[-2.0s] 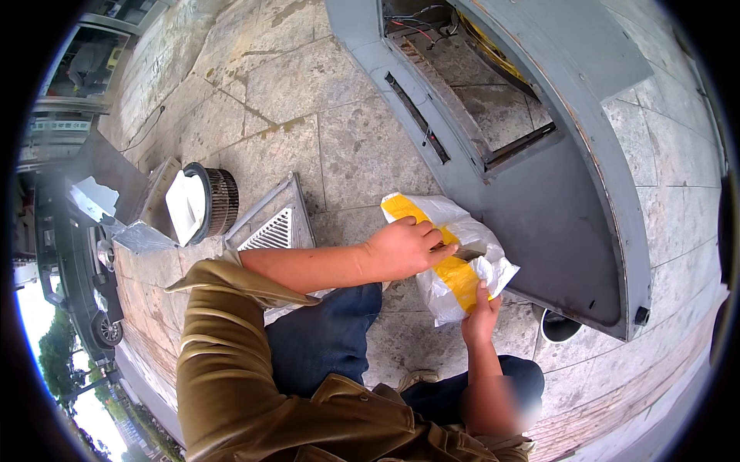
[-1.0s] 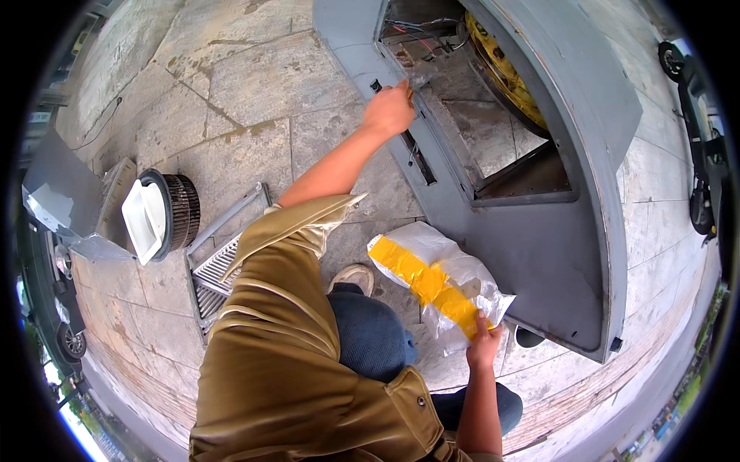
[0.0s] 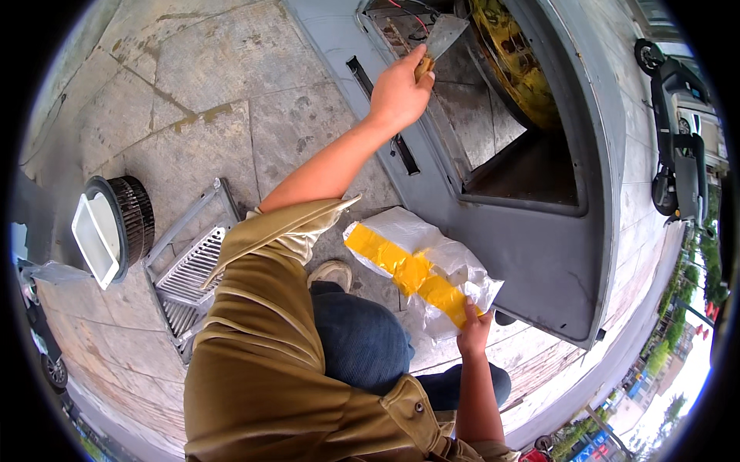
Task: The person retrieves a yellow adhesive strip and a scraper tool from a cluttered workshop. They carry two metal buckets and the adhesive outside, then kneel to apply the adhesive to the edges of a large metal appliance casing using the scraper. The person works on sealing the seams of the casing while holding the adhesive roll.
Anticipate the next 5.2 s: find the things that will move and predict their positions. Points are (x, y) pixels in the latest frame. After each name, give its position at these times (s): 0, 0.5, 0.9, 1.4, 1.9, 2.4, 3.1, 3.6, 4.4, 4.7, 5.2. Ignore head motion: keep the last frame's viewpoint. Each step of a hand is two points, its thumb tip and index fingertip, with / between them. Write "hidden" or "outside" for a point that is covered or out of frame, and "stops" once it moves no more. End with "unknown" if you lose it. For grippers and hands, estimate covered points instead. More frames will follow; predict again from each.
white plastic bag with yellow tape: (422, 268) (426, 269) (426, 268) (423, 265) (421, 265) (420, 265) (416, 257) (430, 264) (411, 254) (413, 258) (409, 261)
metal scraper with wooden handle: (438, 44) (471, 131) (446, 132) (415, 128) (413, 157) (415, 151) (425, 115) (429, 243) (409, 210) (418, 166) (432, 171)
left hand: (431, 73)/(420, 46) (445, 145)/(458, 125) (438, 140)/(442, 133) (388, 147)/(400, 129) (387, 183)/(399, 169) (392, 177)/(403, 160) (400, 149)/(413, 123) (395, 248)/(415, 242) (385, 222)/(411, 209) (403, 197)/(412, 169) (424, 203)/(427, 173)
right hand: (470, 300)/(467, 293) (476, 300)/(476, 298) (478, 298)/(480, 293) (474, 292)/(473, 292) (471, 292)/(468, 293) (470, 292)/(465, 290) (470, 286)/(464, 285) (484, 278)/(463, 265) (455, 274)/(456, 267) (449, 279)/(450, 270) (448, 281)/(449, 272)

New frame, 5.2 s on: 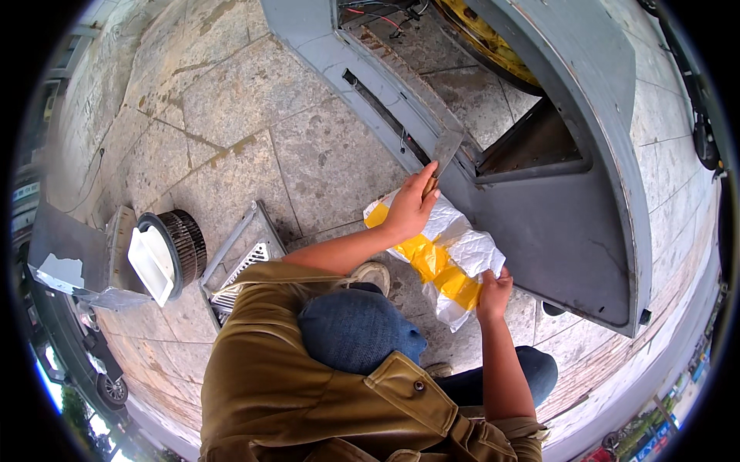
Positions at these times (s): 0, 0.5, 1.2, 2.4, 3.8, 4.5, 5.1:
white plastic bag with yellow tape: (442, 254) (441, 253) (438, 248) (439, 250) (436, 251) (441, 237) (449, 262)
metal scraper with wooden handle: (441, 159) (444, 158) (410, 122) (440, 164) (410, 140) (447, 253) (443, 238)
left hand: (439, 192)/(435, 162) (445, 192)/(437, 166) (399, 154)/(402, 126) (410, 182)/(434, 156) (389, 168)/(401, 139) (410, 264)/(441, 247) (405, 245)/(437, 226)
right hand: (483, 271)/(483, 261) (483, 271)/(482, 260) (486, 271)/(485, 261) (487, 271)/(486, 262) (484, 271)/(484, 262) (501, 260)/(483, 249) (482, 268)/(482, 260)

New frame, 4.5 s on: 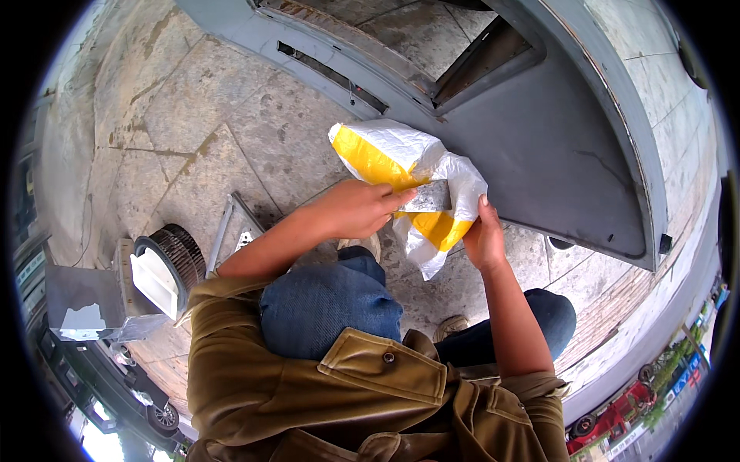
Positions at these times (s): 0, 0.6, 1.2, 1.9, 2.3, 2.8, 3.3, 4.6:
white plastic bag with yellow tape: (414, 182) (433, 208) (418, 212) (415, 212) (416, 211) (414, 212) (422, 211) (414, 208)
metal scraper with wooden handle: (421, 199) (410, 182) (394, 114) (385, 95) (373, 72) (352, 64) (295, 26) (313, 35)
left hand: (384, 219)/(413, 193) (371, 199)/(400, 171) (373, 143)/(385, 108) (373, 125)/(378, 89) (360, 96)/(371, 71) (343, 87)/(346, 61) (290, 45)/(293, 27) (327, 53)/(314, 42)
right hand: (486, 196)/(465, 187) (470, 208)/(468, 200) (459, 212)/(457, 206) (460, 213)/(458, 207) (462, 214)/(460, 207) (461, 217)/(461, 209) (465, 216)/(465, 207) (460, 211)/(460, 204)

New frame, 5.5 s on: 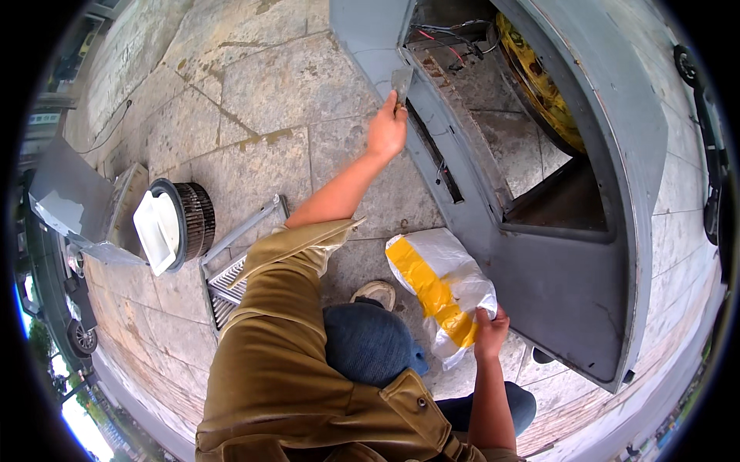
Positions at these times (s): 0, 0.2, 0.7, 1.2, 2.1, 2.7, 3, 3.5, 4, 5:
white plastic bag with yellow tape: (442, 290) (444, 290) (445, 295) (469, 348) (550, 427) (510, 335) (527, 346) (516, 324) (521, 346) (596, 333)
metal scraper with wooden handle: (399, 89) (409, 108) (407, 92) (405, 179) (347, 202) (396, 165) (552, 195) (571, 140) (590, 197) (579, 159)
left hand: (399, 108)/(388, 91) (410, 131)/(401, 114) (414, 114)/(407, 98) (404, 210)/(398, 181) (362, 258)/(352, 217) (406, 219)/(386, 177) (552, 247)/(538, 200) (593, 191)/(565, 151) (601, 247)/(582, 202) (592, 218)/(575, 167)
right hand: (480, 310)/(481, 303) (483, 310)/(483, 303) (482, 316)/(483, 308) (509, 380)/(509, 369) outside/(601, 446) (577, 352)/(576, 320) (580, 348)/(580, 318) (591, 351)/(590, 324) (601, 369)/(591, 342) (633, 271)/(620, 258)

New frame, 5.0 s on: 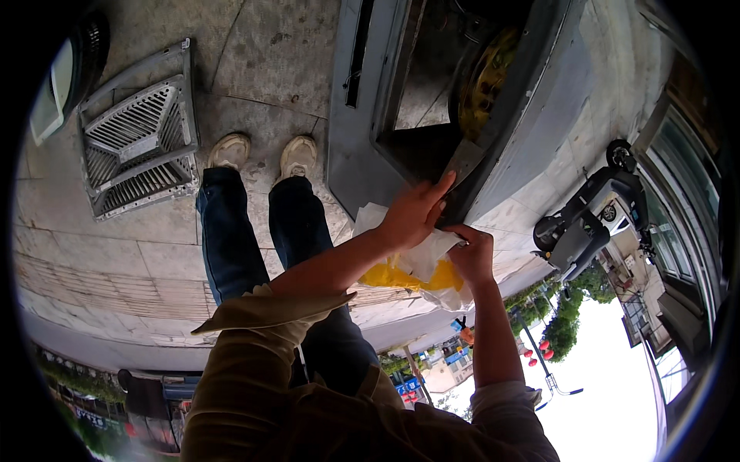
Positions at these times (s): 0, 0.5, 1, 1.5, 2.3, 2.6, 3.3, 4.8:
metal scraper with wooden handle: (460, 166) (453, 175) (445, 22) (509, 15) outside outside outside outside
left hand: (442, 201)/(454, 168) (440, 211)/(450, 178) (444, 62)/(435, 33) (510, 40)/(502, 17) (439, 17)/(430, 3) (435, 12)/outside (409, 15)/outside outside

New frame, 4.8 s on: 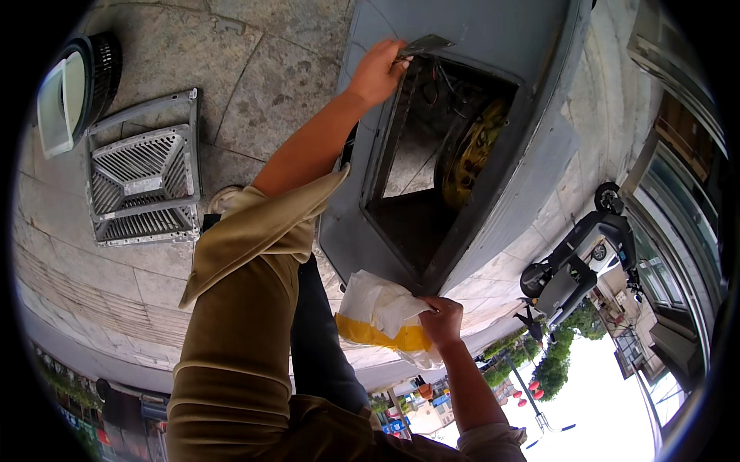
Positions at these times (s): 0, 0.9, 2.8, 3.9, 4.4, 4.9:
white plastic bag with yellow tape: (386, 316) (346, 323) hidden hidden hidden hidden
metal scraper with wooden handle: (419, 47) (268, 371) hidden hidden hidden hidden
left hand: (406, 61)/(408, 52) (276, 403)/(267, 380) (75, 396)/(77, 396) unknown
right hand: (425, 311)/(421, 299) (410, 344)/(416, 322) unknown

